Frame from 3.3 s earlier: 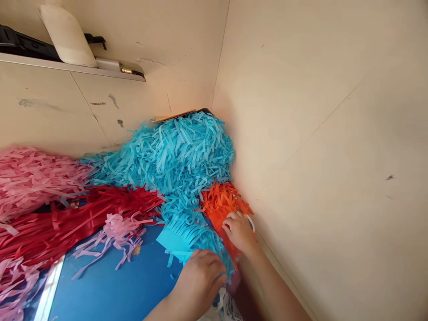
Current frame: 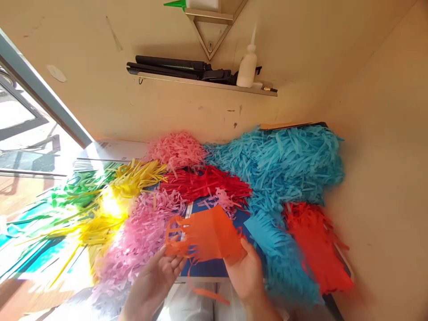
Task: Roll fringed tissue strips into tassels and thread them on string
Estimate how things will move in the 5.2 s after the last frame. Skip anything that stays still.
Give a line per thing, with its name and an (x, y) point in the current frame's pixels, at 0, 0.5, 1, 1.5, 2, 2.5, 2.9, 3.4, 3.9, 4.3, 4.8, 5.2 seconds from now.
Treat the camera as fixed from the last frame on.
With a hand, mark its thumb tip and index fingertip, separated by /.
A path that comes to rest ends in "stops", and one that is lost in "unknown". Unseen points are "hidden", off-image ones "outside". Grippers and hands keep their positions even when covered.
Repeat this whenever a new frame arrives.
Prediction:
orange fringed tissue sheet: (211, 235) (201, 235) (206, 225) (207, 224) (209, 237) (222, 244) (215, 243) (217, 240) (217, 238) (216, 235) stops
left hand: (164, 248)/(170, 239) (196, 256)/(199, 233) (198, 240)/(200, 219) (187, 224)/(201, 210) (192, 250)/(209, 232) (213, 257)/(224, 245) (194, 259)/(205, 240) (205, 234)/(204, 239) (205, 231)/(201, 236) (208, 249)/(211, 245) (203, 236)/(205, 240) (204, 231)/(202, 238)
right hand: (241, 236)/(237, 230) (208, 249)/(209, 232) (219, 237)/(216, 225) (198, 240)/(193, 233) unknown

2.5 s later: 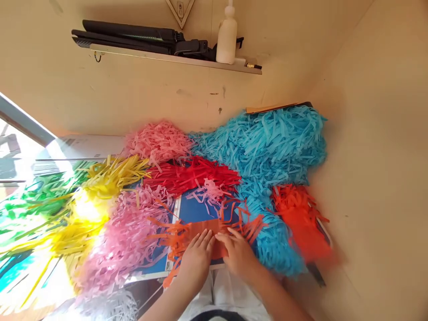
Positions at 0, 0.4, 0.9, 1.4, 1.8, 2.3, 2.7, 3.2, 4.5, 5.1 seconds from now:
orange fringed tissue sheet: (213, 235) (205, 236) (208, 233) (208, 232) (207, 228) (206, 226) (206, 227) (204, 225) (209, 229) (209, 228)
left hand: (205, 248)/(215, 236) (184, 254)/(195, 233) (195, 228)/(194, 233) (195, 224)/(191, 230) (199, 242)/(202, 238) (193, 230)/(195, 233) (194, 225)/(192, 231) (195, 227)/(198, 229) (195, 227)/(192, 234) (204, 231)/(202, 234)
right hand: (226, 258)/(214, 242) (228, 244)/(216, 237) (220, 224)/(219, 229) (220, 222)/(222, 225) (219, 234)/(212, 232) (219, 225)/(219, 229) (219, 219)/(222, 224) (213, 226)/(214, 226) (225, 224)/(227, 229) (217, 224)/(218, 229)

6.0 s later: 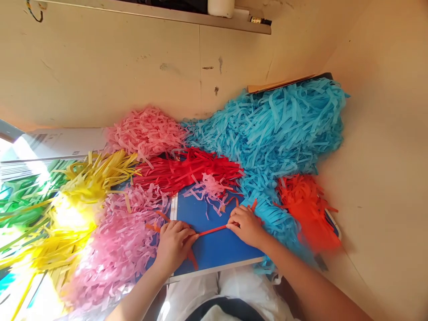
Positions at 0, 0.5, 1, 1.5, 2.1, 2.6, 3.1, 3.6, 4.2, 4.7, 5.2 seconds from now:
orange fringed tissue sheet: (213, 230) (212, 228) (218, 253) (225, 279) (219, 277) (231, 275) (229, 278) (227, 277) (228, 281) (224, 279) (233, 267)
left hand: (196, 233)/(196, 235) (202, 237)/(209, 233) (208, 251)/(219, 246) (222, 254)/(228, 256) (217, 241)/(217, 249) (231, 245)/(230, 247) (235, 255)/(235, 259) (230, 256)/(230, 261) (237, 266)/(238, 259) (236, 267)/(236, 266) (235, 268)/(241, 272)
right hand: (228, 224)/(231, 228) (223, 226)/(221, 228) (221, 247)/(219, 249) (223, 253)/(224, 244) (234, 183)/(230, 184) (235, 244)/(230, 244) (238, 251)/(233, 253) (236, 253)/(231, 257) (238, 260)/(240, 264) (242, 263)/(242, 268) (243, 265)/(239, 268)

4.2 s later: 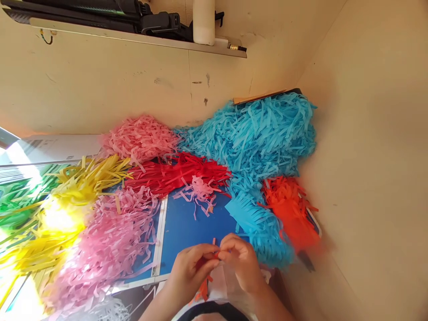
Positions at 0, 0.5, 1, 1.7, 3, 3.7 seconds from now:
orange fringed tissue sheet: (208, 272) (204, 269) (214, 259) (215, 300) (226, 293) (221, 290)
white string: hidden hidden hidden hidden (305, 251) (233, 261)
left hand: (218, 259)/(219, 252) (217, 259)/(216, 258) (215, 259)/(220, 262) (229, 280)/(227, 291) (239, 286)/(234, 294) (222, 261)/(217, 262)
right hand: (218, 252)/(220, 256) (222, 255)/(221, 260) (223, 258)/(220, 260) (257, 299)/(255, 300) (315, 252)/(309, 255) (241, 263)/(236, 271)

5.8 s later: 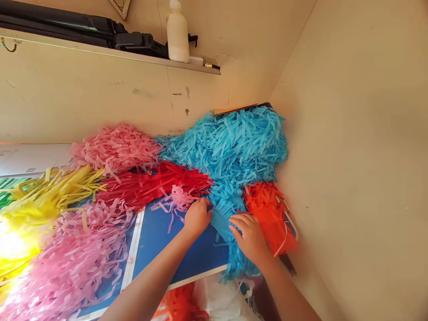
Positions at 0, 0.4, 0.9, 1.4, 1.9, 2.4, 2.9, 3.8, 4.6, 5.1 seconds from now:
blue fringed tissue sheet: (223, 221) (227, 215) (236, 200) (240, 196) (242, 197) (241, 205) (237, 200) (261, 184) (186, 199) (113, 234)
blue fringed tissue sheet: hidden hidden hidden hidden hidden hidden hidden (251, 236) (247, 220) (247, 220)
left hand: (210, 213)/(211, 209) (218, 202)/(218, 199) (231, 193)/(230, 193) (237, 197)/(235, 190) (240, 201)/(240, 200) (242, 206)/(241, 203) (231, 196)/(234, 195) (256, 202)/(260, 193) (176, 199)/(178, 182) (71, 261)/(93, 230)
right hand: (232, 223)/(227, 220) (234, 229)/(235, 220) (249, 200)/(245, 197) (251, 197)/(250, 204) (247, 201)/(242, 201) (245, 201)/(248, 208) (246, 197)/(243, 198) (274, 168)/(271, 170) (185, 187)/(188, 196) (89, 296)/(60, 270)

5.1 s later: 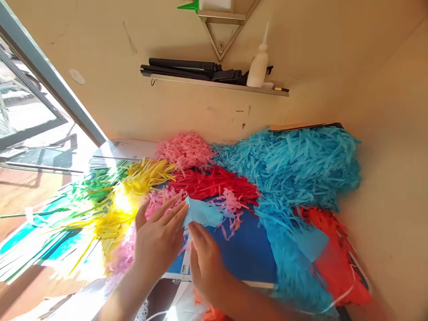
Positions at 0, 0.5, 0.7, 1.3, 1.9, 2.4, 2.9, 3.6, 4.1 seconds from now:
blue fringed tissue sheet: (202, 213) (211, 242) (229, 248) (230, 254) (225, 248) (227, 251) (228, 246) stops
left hand: (181, 223)/(196, 206) (190, 258)/(205, 243) (214, 259)/(226, 253) (219, 266)/(226, 262) (214, 259)/(225, 258) (181, 242)/(192, 229) (228, 289)/(232, 270) (214, 248)/(219, 247) (215, 239)/(211, 245)

